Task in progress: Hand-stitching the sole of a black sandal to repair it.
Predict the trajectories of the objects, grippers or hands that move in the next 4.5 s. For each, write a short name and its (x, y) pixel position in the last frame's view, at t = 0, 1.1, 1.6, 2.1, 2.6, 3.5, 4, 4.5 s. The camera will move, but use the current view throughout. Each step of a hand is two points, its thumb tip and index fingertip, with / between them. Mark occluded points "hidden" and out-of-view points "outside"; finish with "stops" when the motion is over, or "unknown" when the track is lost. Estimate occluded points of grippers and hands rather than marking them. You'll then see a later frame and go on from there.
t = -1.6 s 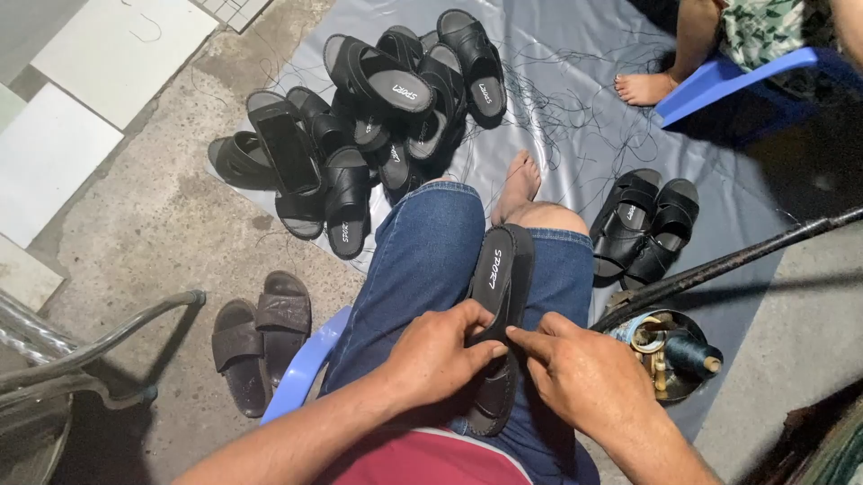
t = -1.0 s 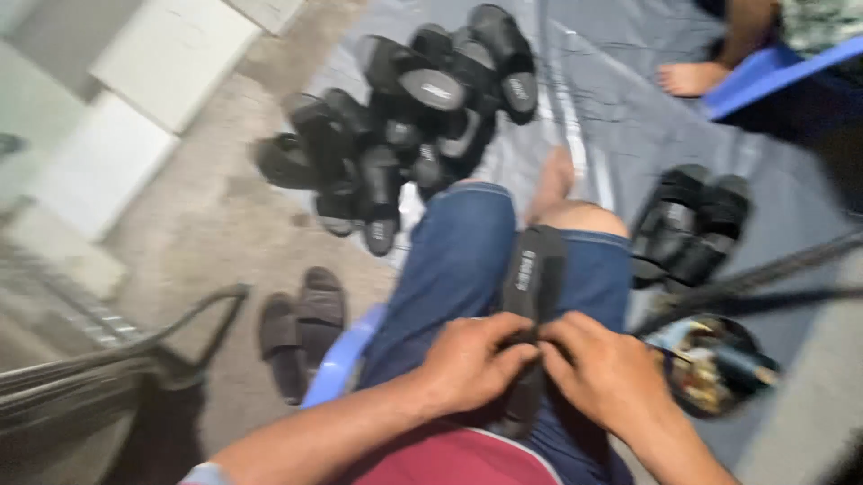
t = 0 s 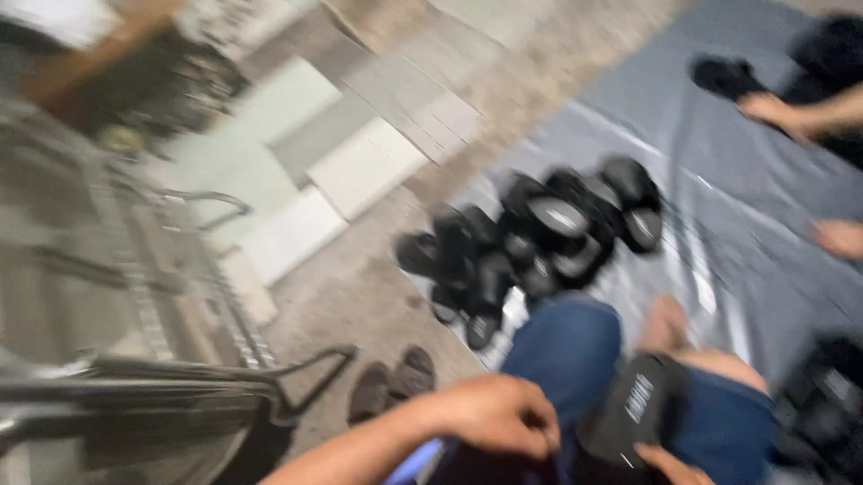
black SPORT sandal: (636, 420) (622, 438) (640, 456) (646, 397) (656, 375) (636, 451) (623, 450) (627, 450)
black stitching thread: hidden hidden hidden hidden hidden (627, 406) (660, 468) (653, 464)
left hand: (540, 448)/(551, 449) (584, 425)/(609, 418) (631, 432)/(656, 413) (648, 460)/(654, 453) (578, 423)/(601, 408) (605, 475)/(604, 469) (573, 419)/(563, 423) (594, 432)/(614, 415)
right hand: outside/(637, 446) outside/(634, 452) outside/(714, 457) (689, 468)/(669, 429) (667, 300)/(683, 289) outside outside/(671, 475) (667, 469)/(660, 458)

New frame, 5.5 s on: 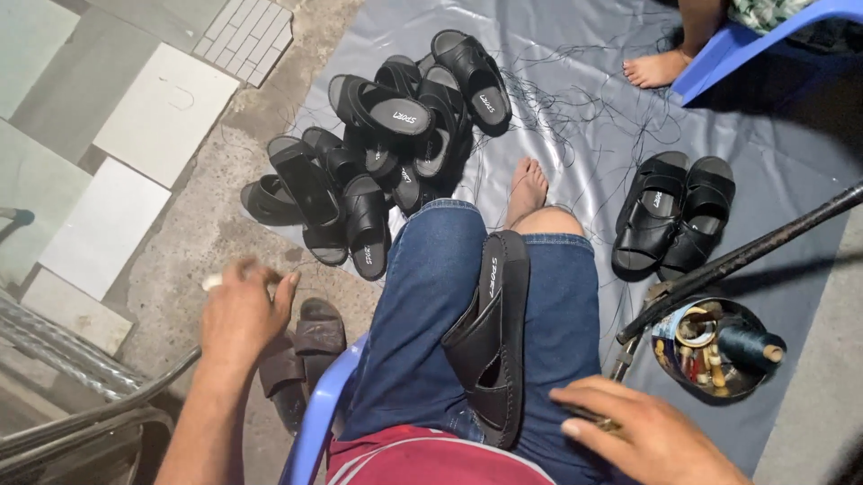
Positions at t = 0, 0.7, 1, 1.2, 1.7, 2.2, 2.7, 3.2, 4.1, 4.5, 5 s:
black SPORT sandal: (491, 338) (501, 336) (501, 336) (501, 336) (504, 335) (516, 324) (505, 315) (498, 314) (504, 314) (494, 333) (505, 332)
stitching awl: (593, 418) (511, 334) (511, 332) hidden hidden hidden hidden hidden hidden hidden hidden
left hand: (298, 277)/(278, 282) (485, 345)/(493, 293) (486, 342)/(495, 292) (487, 343)/(494, 291) (492, 347)/(476, 328) (503, 392)/(521, 347) (495, 371)/(506, 343) (489, 367)/(499, 343) (485, 380)/(497, 338) (427, 358)/(437, 344) (465, 329)/(476, 332)
right hand: (567, 427)/(548, 399) (544, 351)/(510, 335) (551, 346)/(511, 333) (552, 345)/(510, 332) (542, 357)/(517, 330) (559, 359)/(536, 341) (535, 355)/(523, 347) (519, 351)/(505, 338) (527, 351)/(520, 343) (528, 360)/(515, 337) (528, 356)/(515, 334)

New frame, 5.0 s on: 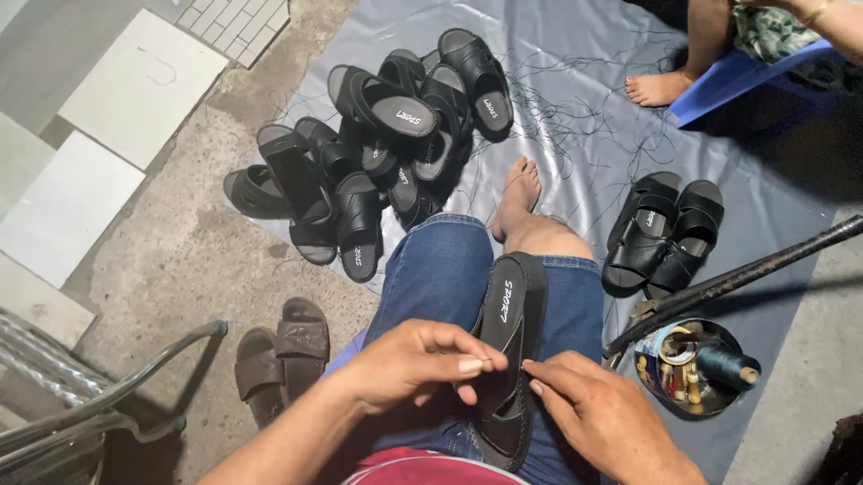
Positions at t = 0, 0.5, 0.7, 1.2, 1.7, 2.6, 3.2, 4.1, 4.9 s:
stitching awl: hidden hidden hidden hidden (579, 394) (571, 376) (566, 365) (573, 367) (520, 362)
black stitching thread: (494, 364) (518, 363) (529, 363) (551, 362) (534, 386) (528, 370) (524, 359) (529, 358) hidden
left hand: (480, 365)/(491, 367) (488, 357)/(495, 347) (480, 362)/(507, 328) (514, 358)/(535, 323) (520, 393)/(519, 385) (471, 357)/(501, 322) (464, 299)/(485, 302) (484, 337)/(498, 322) (504, 381)/(507, 315)
right hand: (537, 388)/(523, 363) (535, 392)/(522, 363) (538, 393)/(521, 360) (617, 405)/(577, 355) (546, 391)/(555, 409) (615, 373)/(606, 342) (540, 360)/(537, 356) (543, 363)/(538, 358) (561, 377)/(520, 360)

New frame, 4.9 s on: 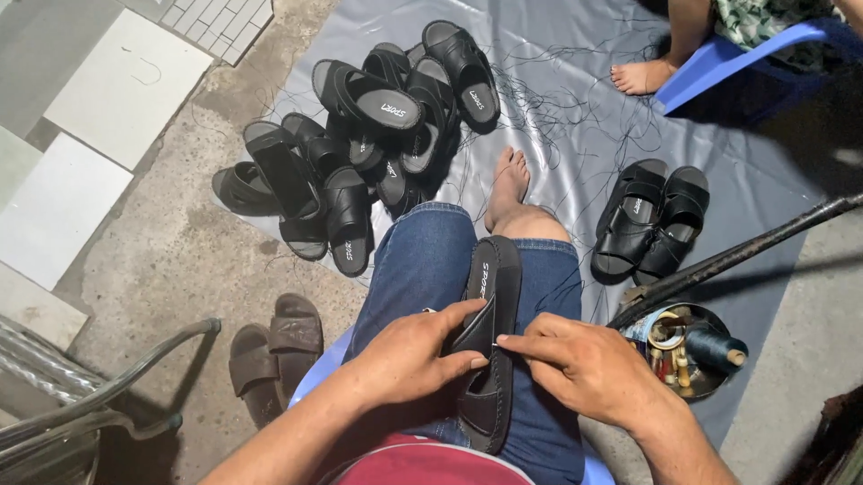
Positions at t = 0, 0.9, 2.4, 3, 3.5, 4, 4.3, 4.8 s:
stitching awl: (499, 344) hidden hidden (559, 342) (558, 359) (548, 354) stops
black stitching thread: hidden hidden (525, 349) (514, 337) (512, 337) (509, 337) (507, 337) (499, 338)
left hand: (482, 362)/(485, 299) (501, 375)/(501, 310) (455, 338)/(496, 319) (504, 338)/(503, 330) (487, 374)/(490, 365) (451, 343)/(482, 306) (436, 294)/(445, 315) (461, 336)/(482, 309)
right hand: (538, 357)/(498, 342) (512, 365)/(508, 348) (593, 367)/(556, 326) (531, 333)/(520, 325) (525, 368)/(521, 373) (575, 363)/(564, 324) (517, 344)/(513, 337) (517, 346)/(508, 337)

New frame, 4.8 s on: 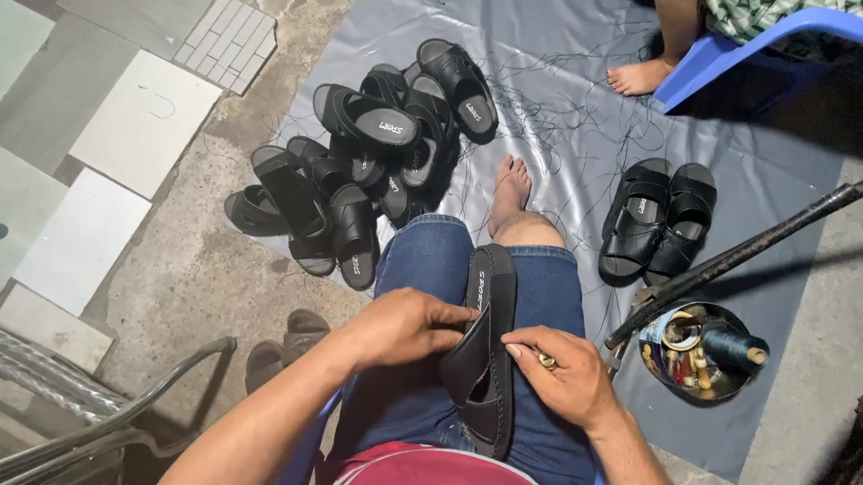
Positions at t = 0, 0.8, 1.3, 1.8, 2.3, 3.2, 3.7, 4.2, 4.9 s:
black SPORT sandal: (483, 350) (487, 357) (483, 349) (483, 350) (487, 350) (480, 335) (472, 335) (475, 350) (492, 345)
stitching awl: (542, 357) (514, 348) (497, 343) hidden hidden hidden hidden hidden hidden
left hand: (458, 341)/(479, 314) (468, 361)/(467, 302) (473, 351)/(459, 341) (472, 352)/(459, 342) (479, 359)/(465, 363) (485, 400)/(502, 367) (477, 394)/(487, 380) (401, 365)/(406, 370) (468, 347)/(482, 328)
right hand: (514, 349)/(505, 341) (543, 381)/(512, 346) (533, 353)/(498, 343) (535, 353)/(497, 342) (534, 362)/(502, 341) (528, 363)/(506, 353) (505, 359)/(501, 351) (515, 367)/(503, 347) (519, 366)/(504, 344)

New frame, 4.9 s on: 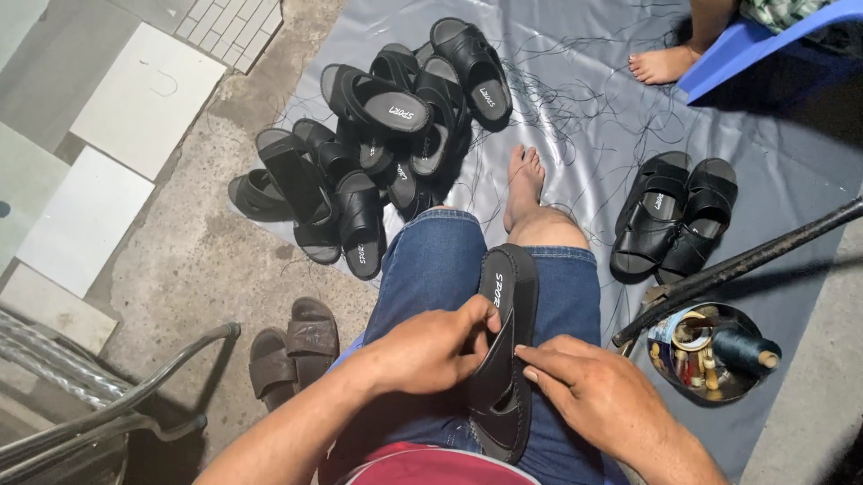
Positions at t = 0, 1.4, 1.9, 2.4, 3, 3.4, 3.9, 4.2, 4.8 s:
black SPORT sandal: (503, 353) (513, 364) (506, 365) (507, 357) (507, 356) (505, 360) (507, 355) (505, 352) (499, 331)
stitching awl: hidden (585, 376) (577, 368) (570, 359) (574, 368) (548, 361) (517, 352) (514, 350) hidden
left hand: (477, 353)/(492, 334) (505, 393)/(511, 384) (462, 362)/(484, 325) (401, 298)/(415, 322) (472, 332)/(502, 315) (349, 277)/(333, 281) (499, 367)/(488, 343) (502, 366)/(475, 365) (499, 369)/(497, 371)
right hand: (530, 375)/(515, 350) (556, 377)/(557, 381) (626, 357)/(635, 322) (545, 353)/(539, 343) (544, 359)/(536, 349) (598, 375)/(572, 335) (558, 367)/(519, 348) (550, 368)/(515, 346) (510, 350)/(514, 350)

